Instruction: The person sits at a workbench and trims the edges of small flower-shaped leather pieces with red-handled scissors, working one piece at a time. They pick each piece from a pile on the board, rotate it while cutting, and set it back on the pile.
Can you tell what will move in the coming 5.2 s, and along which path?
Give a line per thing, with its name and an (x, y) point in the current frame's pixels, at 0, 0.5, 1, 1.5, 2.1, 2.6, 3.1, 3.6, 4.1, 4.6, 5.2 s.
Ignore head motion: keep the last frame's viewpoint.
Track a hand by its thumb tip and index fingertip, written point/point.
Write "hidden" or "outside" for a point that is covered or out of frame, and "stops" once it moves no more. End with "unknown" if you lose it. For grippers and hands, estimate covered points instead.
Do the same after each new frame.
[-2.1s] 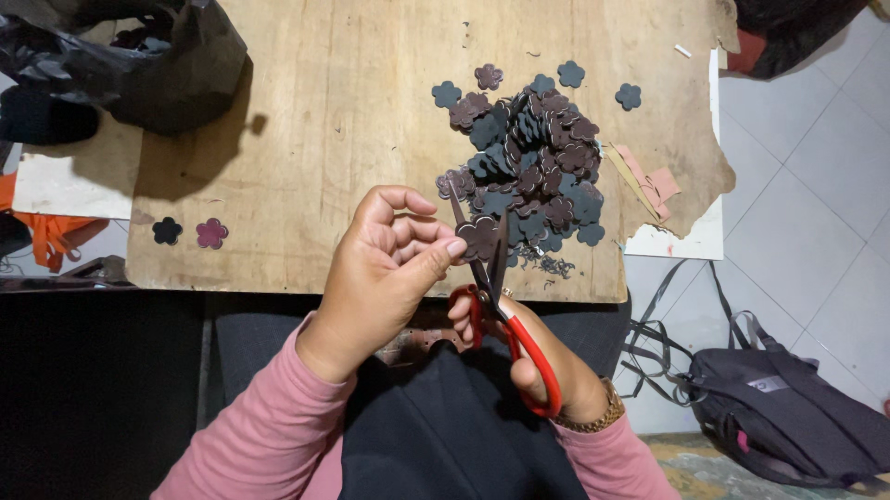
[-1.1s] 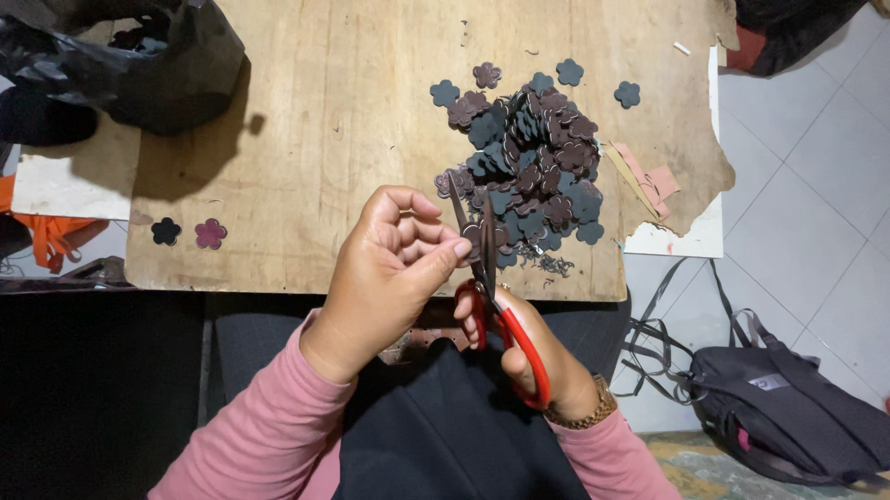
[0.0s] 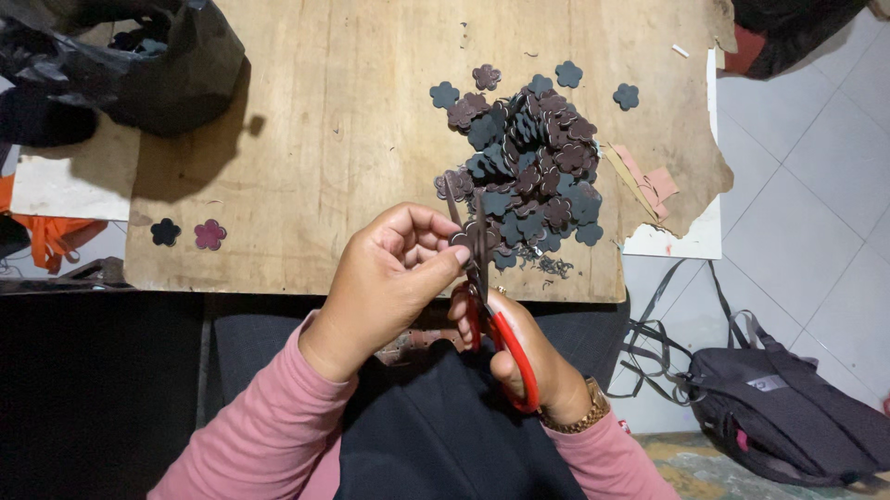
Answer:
left hand: (460, 254)/(454, 238) (452, 251)/(441, 243) (455, 252)/(441, 244) (457, 252)/(444, 243) (457, 250)/(444, 244) (449, 248)/(438, 240) (451, 248)/(441, 240) (433, 243)/(444, 234) (459, 257)/(450, 249) (456, 256)/(450, 244) (464, 250)/(459, 245)
right hand: (507, 364)/(452, 313) (507, 372)/(440, 294) (508, 369)/(444, 298) (510, 371)/(445, 303) (511, 363)/(450, 305) (515, 365)/(456, 324) (506, 363)/(456, 324) (512, 366)/(455, 321) (510, 365)/(449, 311) (513, 370)/(446, 304) (522, 363)/(454, 325)

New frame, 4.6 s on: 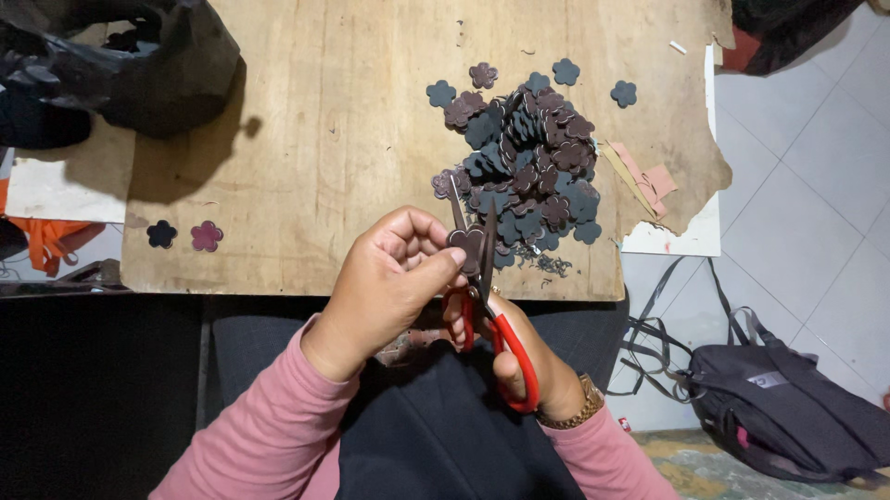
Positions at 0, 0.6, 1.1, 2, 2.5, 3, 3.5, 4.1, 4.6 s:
red-handled scissors: (483, 300) (487, 295) (492, 294) (497, 292) (491, 290) (489, 296) (473, 279) (445, 292) (463, 293)
brown leather flower piece: (469, 250) (470, 248) (475, 258) (473, 260) (465, 255) (451, 248) (419, 233) (415, 256) (440, 256)
left hand: (455, 255)/(449, 243) (462, 249)/(457, 245) (469, 264)/(462, 256) (467, 260)/(460, 255) (461, 251)/(460, 248) (455, 246)/(457, 239) (415, 237)/(422, 232) (414, 248)/(414, 250) (432, 248)/(432, 252)
right hand: (513, 369)/(445, 304) (522, 362)/(453, 324) (529, 361)/(460, 322) (526, 350)/(460, 305) (516, 352)/(452, 297) (500, 335)/(457, 310) (511, 332)/(432, 301) (458, 366)/(412, 291) (477, 364)/(421, 295)

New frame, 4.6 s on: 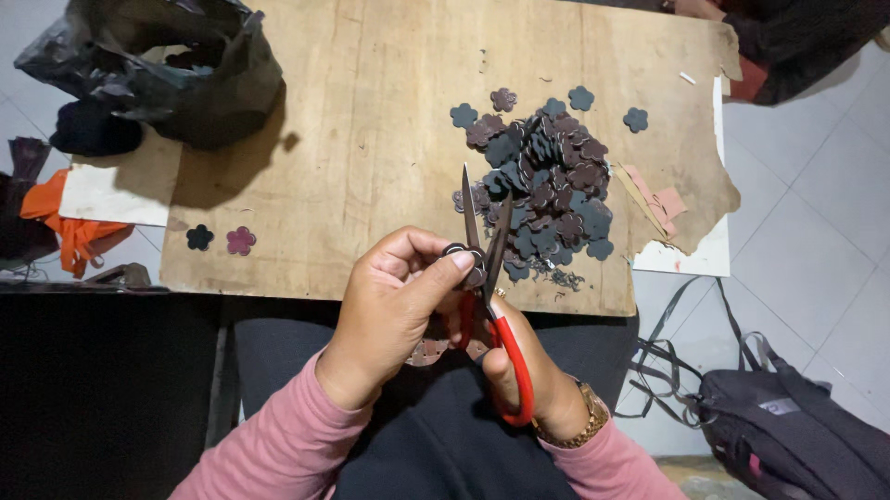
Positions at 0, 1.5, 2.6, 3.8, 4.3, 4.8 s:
red-handled scissors: (485, 301) (481, 306) (474, 310) (479, 310) (479, 309) (470, 312)
brown leather flower piece: (464, 265) (453, 259) (439, 254) (451, 257) (451, 255) (435, 229)
left hand: (458, 258)/(456, 262) (451, 263)/(440, 231) (441, 262)/(428, 217) (451, 266)/(433, 229) (453, 262)/(439, 235) (425, 239)/(431, 221)
right hand: (500, 366)/(443, 304) (503, 358)/(450, 326) (488, 360)/(451, 337) (502, 370)/(443, 327) (500, 364)/(444, 326) (489, 363)/(435, 325)

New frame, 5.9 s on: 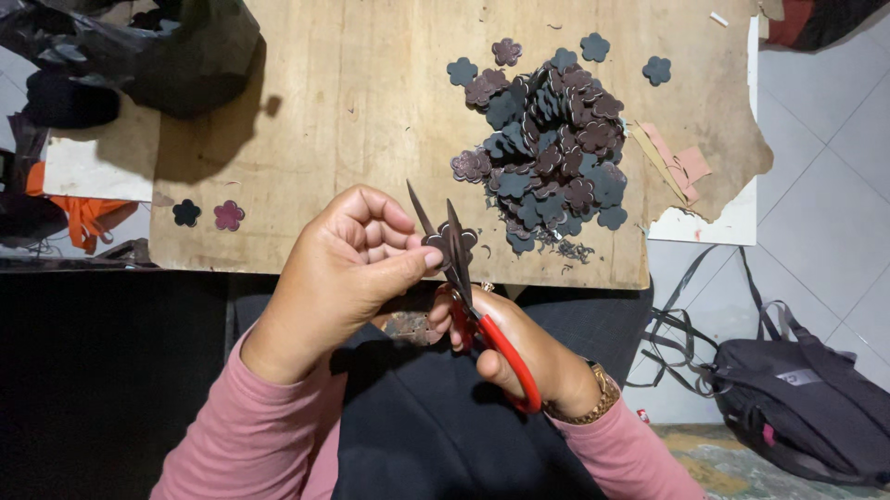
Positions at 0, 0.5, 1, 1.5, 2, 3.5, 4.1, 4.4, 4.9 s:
red-handled scissors: (467, 307) (464, 308) (464, 307) (466, 301) (466, 297) (475, 292) (472, 294) (473, 296) (482, 291)
brown leather flower piece: (451, 246) (443, 247) (445, 245) (447, 236) (450, 237) (455, 223) (452, 225) (451, 237) (461, 243)
left hand: (428, 252)/(409, 227) (422, 257)/(394, 230) (423, 253)/(394, 229) (424, 246)/(397, 224) (433, 249)/(403, 226) (439, 239)/(405, 224) (439, 234)/(426, 208) (445, 243)/(439, 236) (453, 249)/(446, 244)
right hand: (494, 366)/(434, 314) (501, 376)/(426, 316) (496, 367)/(437, 324) (490, 358)/(442, 327) (492, 355)/(438, 314) (489, 349)/(447, 310) (488, 351)/(449, 310) (497, 356)/(444, 313) (516, 357)/(446, 311)

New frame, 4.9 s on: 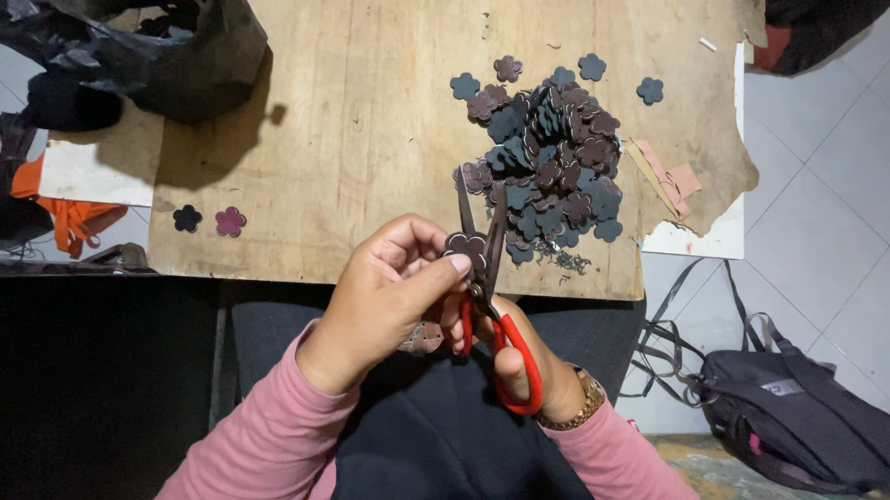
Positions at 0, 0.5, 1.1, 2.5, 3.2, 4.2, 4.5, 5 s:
red-handled scissors: (485, 301) (487, 301) (487, 298) (485, 303) (493, 295) (464, 312) (464, 313) (473, 306)
brown leather flower piece: (466, 254) (468, 261) (472, 260) (471, 265) (462, 252) (445, 255) (448, 264) (457, 254)
left hand: (458, 261)/(451, 255) (463, 263)/(457, 263) (467, 260)/(460, 260) (464, 262)/(463, 263) (458, 262)/(446, 240) (432, 262)/(424, 221) (436, 270)/(417, 220) (443, 268)/(428, 230)
right hand: (521, 366)/(447, 321) (518, 363)/(453, 328) (511, 360)/(458, 323) (510, 368)/(444, 313) (513, 354)/(446, 291) (488, 377)/(424, 311) (489, 377)/(427, 317) (495, 365)/(432, 316)

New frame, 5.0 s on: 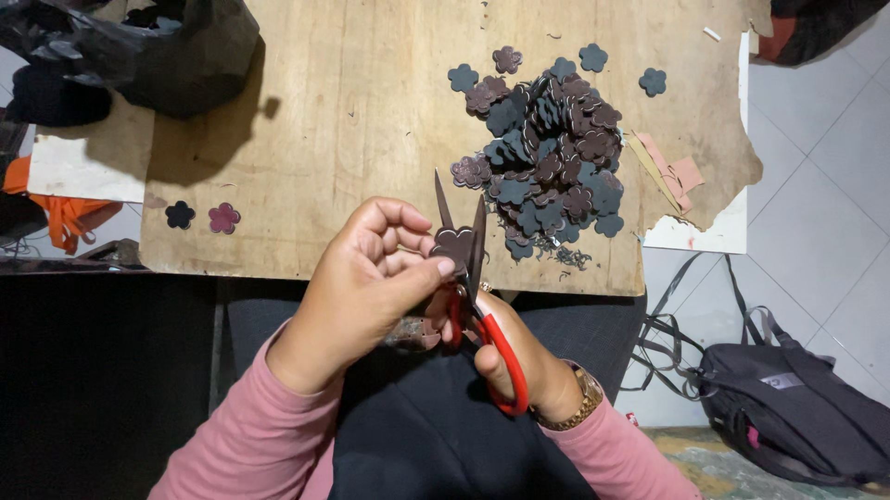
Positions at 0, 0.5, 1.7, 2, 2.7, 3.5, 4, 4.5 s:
red-handled scissors: (471, 303) (462, 312) (461, 309) (462, 307) (452, 310) (448, 306) (452, 314) (462, 310)
brown leather flower piece: (455, 250) (440, 251) (419, 224) (421, 229) (414, 237) (418, 245) (430, 252) (442, 248)
left hand: (441, 265)/(426, 226) (420, 256)/(403, 204) (405, 232)/(396, 208) (404, 234)/(399, 211) (404, 242)/(409, 212) (406, 260)/(410, 245) (412, 264)/(391, 234) (425, 259)/(401, 234)
right hand: (494, 364)/(430, 313) (491, 373)/(425, 324) (483, 371)/(427, 317) (483, 366)/(426, 321) (463, 371)/(423, 315) (461, 367)/(423, 299) (472, 370)/(428, 326) (491, 365)/(435, 333)

